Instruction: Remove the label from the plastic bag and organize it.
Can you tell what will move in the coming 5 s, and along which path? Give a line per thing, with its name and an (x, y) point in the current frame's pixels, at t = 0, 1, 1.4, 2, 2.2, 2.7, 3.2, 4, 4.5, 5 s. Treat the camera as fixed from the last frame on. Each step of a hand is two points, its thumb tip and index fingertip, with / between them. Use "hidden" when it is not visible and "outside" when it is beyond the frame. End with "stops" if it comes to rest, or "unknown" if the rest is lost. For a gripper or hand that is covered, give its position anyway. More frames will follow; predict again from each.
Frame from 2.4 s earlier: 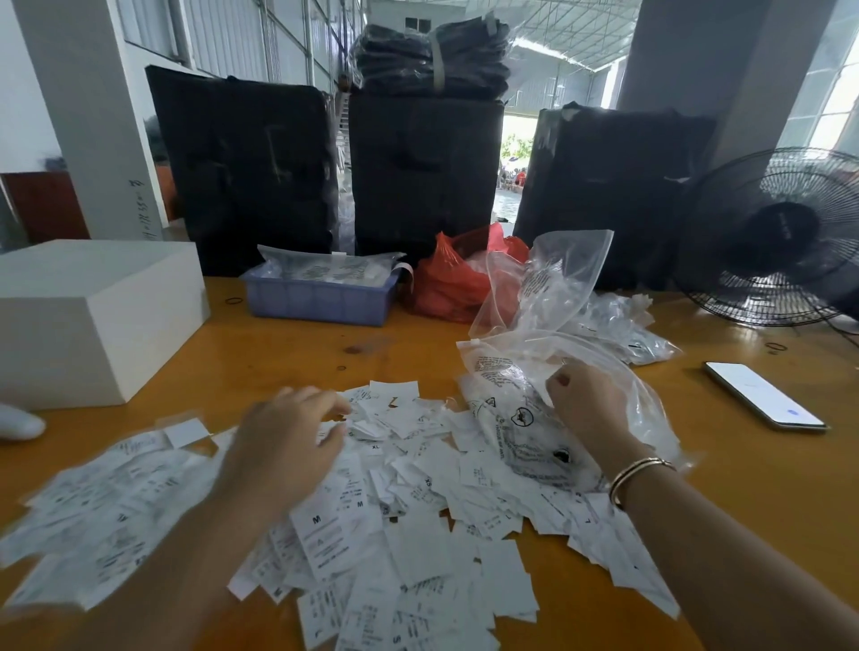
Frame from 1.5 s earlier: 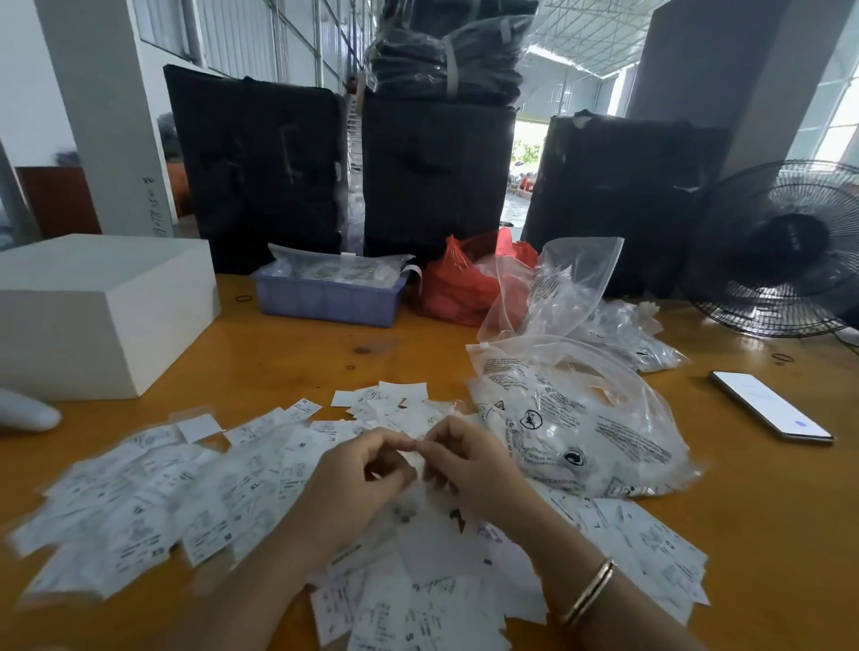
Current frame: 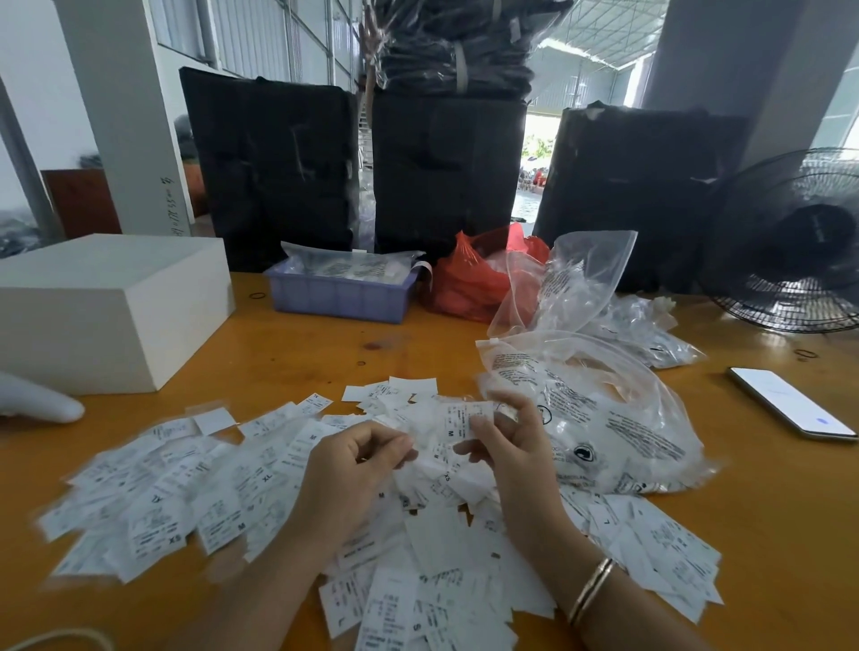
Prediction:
white printed label: (468, 420) (465, 424) (456, 428) (438, 446) (435, 452) (439, 449) (437, 447) (441, 442) (435, 446) (434, 444)
small clear plastic bag: (417, 448) (418, 450) (412, 448) (401, 456) (406, 456) (408, 451) (412, 451) (417, 462) stops
left hand: (410, 437)/(414, 441) (413, 436)/(413, 437) (406, 427)/(409, 429) (403, 423)/(400, 424) (416, 439)/(413, 435) (405, 431)/(402, 419) (417, 440)/(407, 427) (417, 445)/(421, 450) (411, 431)/(422, 455) (408, 436)/(414, 447)
right hand: (471, 417)/(481, 396) (454, 427)/(452, 409) (447, 430)/(453, 422) (435, 443)/(436, 444) (440, 443)/(429, 433) (445, 447)/(431, 432) (446, 445)/(431, 424) (447, 435)/(446, 407) stops

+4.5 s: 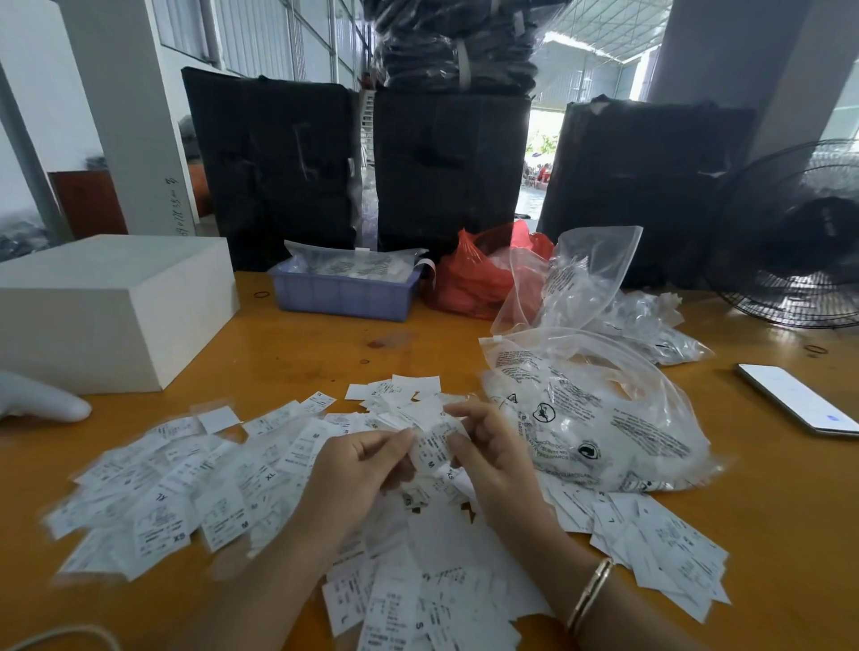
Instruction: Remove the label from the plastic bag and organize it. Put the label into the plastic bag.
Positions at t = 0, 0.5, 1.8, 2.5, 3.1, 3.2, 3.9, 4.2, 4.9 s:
white printed label: (438, 444) (437, 443) (437, 464) (463, 419) (445, 433) (441, 439) (445, 443) (439, 439) (427, 444)
left hand: (414, 430)/(424, 453) (410, 435)/(417, 445) (425, 439)/(419, 435) (413, 431)/(417, 436) (420, 448)/(415, 434) (417, 446)/(413, 432) (417, 443)/(421, 432) (426, 448)/(424, 432) (419, 440)/(414, 423)
right hand: (449, 433)/(442, 411) (449, 435)/(446, 412) (427, 440)/(426, 448) (451, 426)/(460, 385) (444, 435)/(445, 394) (446, 438)/(445, 407) (454, 432)/(440, 414) (435, 439)/(432, 403) (435, 437)/(439, 430)

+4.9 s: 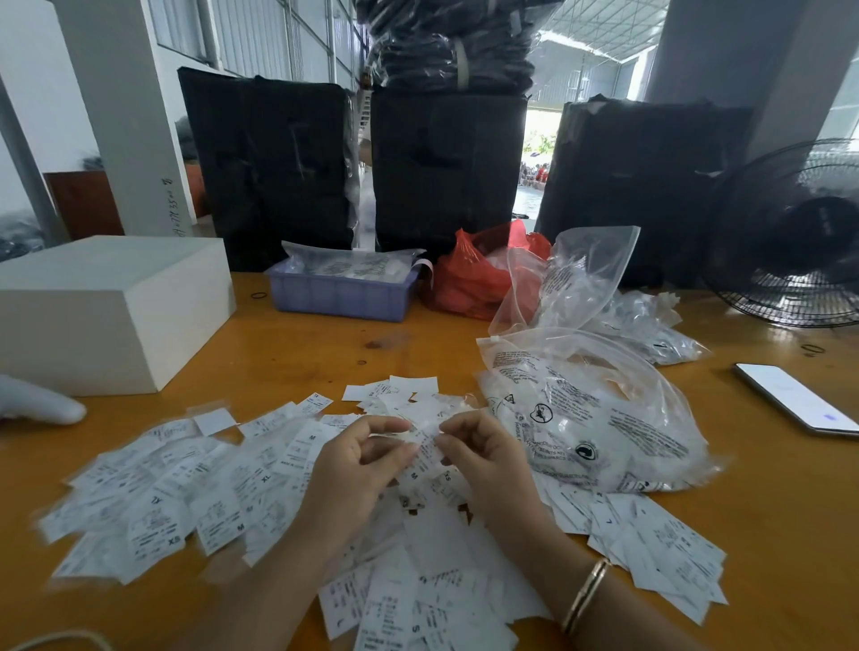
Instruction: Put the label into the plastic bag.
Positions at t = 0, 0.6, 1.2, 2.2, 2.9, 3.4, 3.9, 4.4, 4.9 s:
white printed label: (424, 446) (410, 454) (310, 432) hidden hidden hidden hidden hidden hidden
small clear plastic bag: (420, 450) (410, 454) (310, 432) hidden hidden hidden hidden hidden hidden
small clear plastic bag: hidden hidden hidden (469, 385) (389, 452) (387, 447) (381, 436) (359, 411) (383, 419)
white printed label: hidden hidden hidden hidden hidden hidden hidden (447, 442) (422, 446)
left hand: (416, 441)/(411, 424) (418, 436)/(408, 431) (321, 422)/(305, 393) (414, 435)/(425, 426) (396, 431)/(396, 437) (391, 427)/(396, 428) (395, 430)/(390, 411) (363, 417)/(371, 395) (391, 419)/(375, 388)
right hand: (432, 438)/(436, 431) (426, 438)/(426, 438) (567, 352)/(550, 341) (480, 376)/(475, 390) (434, 444)/(438, 445) (434, 443)/(442, 460) (420, 446)/(422, 457) (451, 446)/(434, 439) (423, 442)/(398, 432)

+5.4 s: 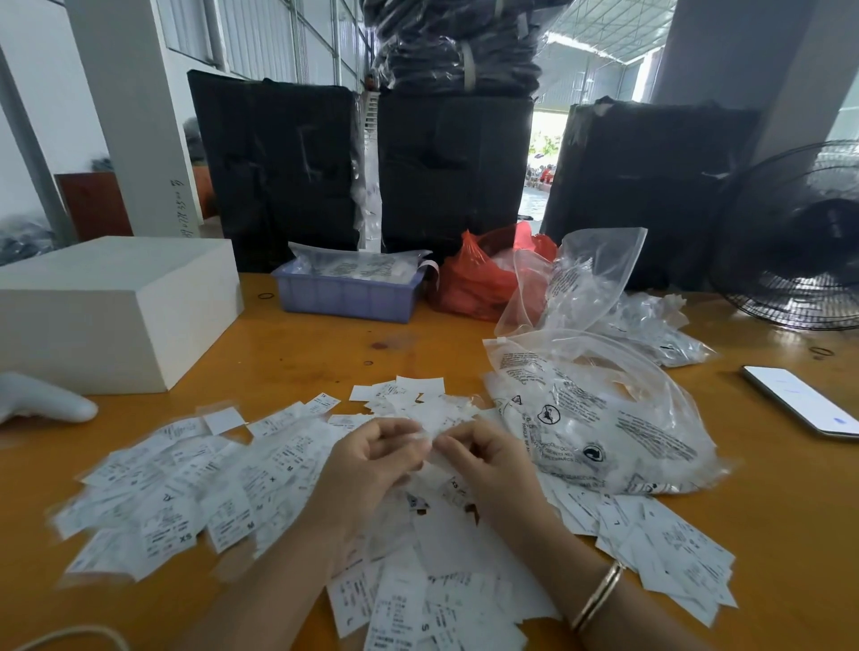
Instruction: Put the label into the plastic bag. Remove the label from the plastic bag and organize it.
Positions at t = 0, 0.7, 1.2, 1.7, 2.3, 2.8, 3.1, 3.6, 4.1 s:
small clear plastic bag: (423, 452) (413, 446) (406, 449) (418, 442) (414, 452) (420, 449) (426, 444) (416, 453) (333, 432)
white printed label: (442, 458) (462, 417) (442, 436) (473, 414) (447, 441) (444, 434) (434, 436) (416, 453) (333, 432)
left hand: (426, 441)/(423, 426) (411, 421)/(415, 425) (400, 422)/(403, 424) (407, 425)/(413, 431) (406, 425)/(411, 431) (422, 441)/(414, 427) (420, 442)/(411, 424) (425, 445)/(417, 425) (347, 427)/(345, 391)
right hand: (433, 439)/(431, 449) (447, 424)/(452, 428) (437, 444)/(435, 419) (464, 418)/(475, 396) (448, 444)/(438, 416) (439, 443)/(439, 404) (451, 428)/(448, 420) (431, 437)/(415, 450) (578, 360)/(558, 342)

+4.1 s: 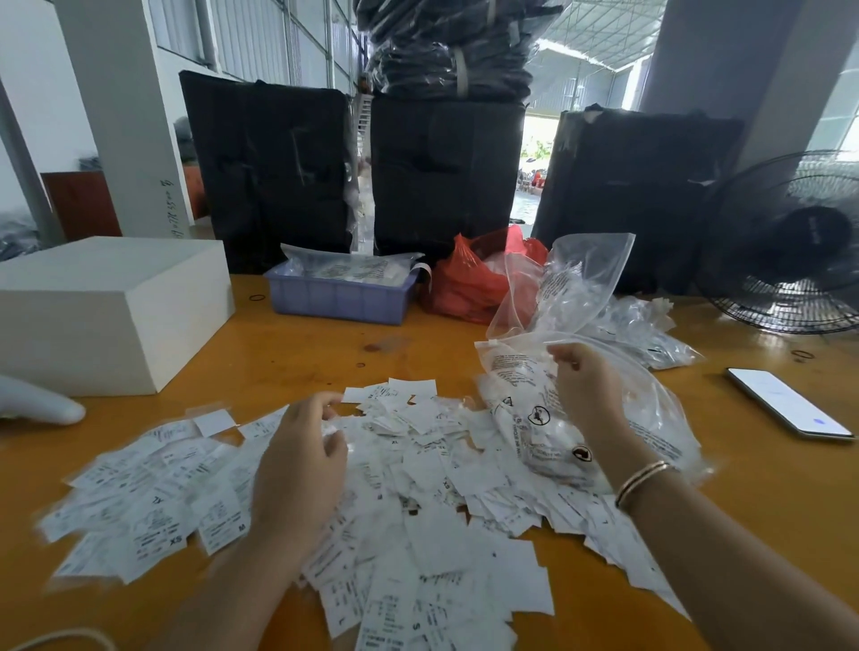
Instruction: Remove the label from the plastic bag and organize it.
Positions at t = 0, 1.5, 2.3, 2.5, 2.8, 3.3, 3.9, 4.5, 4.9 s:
small clear plastic bag: hidden (392, 486) (395, 437) (396, 443) (403, 447) (404, 458) (414, 452) (369, 430) (402, 443)
white printed label: hidden hidden (441, 439) (432, 446) (442, 438) (420, 460) (452, 413) (418, 455) (411, 476)
left hand: (340, 429)/(338, 392) (415, 435)/(417, 444) (382, 427)/(392, 412) (384, 429)/(388, 421) (398, 428)/(389, 435) (407, 429)/(398, 442) (423, 458)/(419, 445) (363, 411)/(366, 397) (410, 447)/(406, 423)
right hand: (568, 362)/(548, 345) (411, 448)/(411, 464) (444, 436)/(440, 448) (437, 440)/(437, 448) (462, 427)/(451, 405) (416, 441)/(404, 435) (450, 429)/(473, 372) (418, 455)/(430, 458) (421, 450)/(420, 450)

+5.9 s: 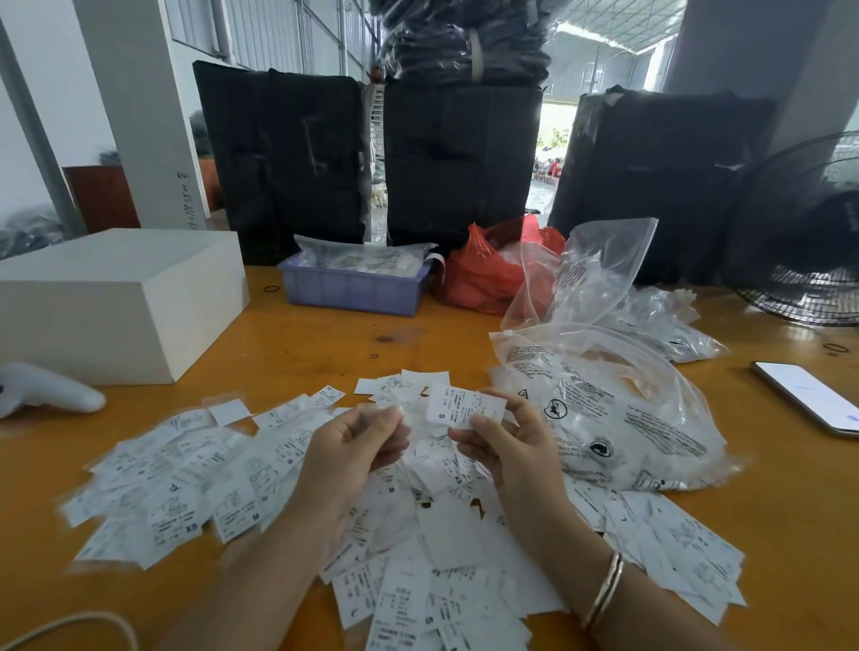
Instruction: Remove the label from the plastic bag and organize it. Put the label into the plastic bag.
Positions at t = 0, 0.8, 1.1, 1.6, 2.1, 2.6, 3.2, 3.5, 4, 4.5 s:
small clear plastic bag: (400, 423) (395, 415) (394, 416) (392, 421) (408, 430) (393, 419) (412, 431) (418, 440) (413, 435) (415, 448)
white printed label: (464, 408) (467, 409) (458, 415) (443, 431) (469, 413) (448, 430) (475, 412) (468, 421) (463, 427) (459, 441)
left hand: (394, 406)/(405, 421) (387, 404)/(396, 409) (386, 404)/(395, 410) (386, 406)/(395, 407) (396, 415)/(407, 424) (386, 406)/(399, 420) (405, 417)/(416, 421) (419, 430)/(415, 417) (418, 430)/(415, 414) (423, 432)/(426, 428)
right hand: (470, 419)/(475, 394) (468, 419)/(473, 402) (461, 423)/(465, 405) (448, 436)/(447, 416) (461, 421)/(463, 428) (451, 432)/(434, 432) (470, 417)/(460, 434) (466, 423)/(454, 430) (456, 427)/(450, 438) (458, 439)/(449, 448)

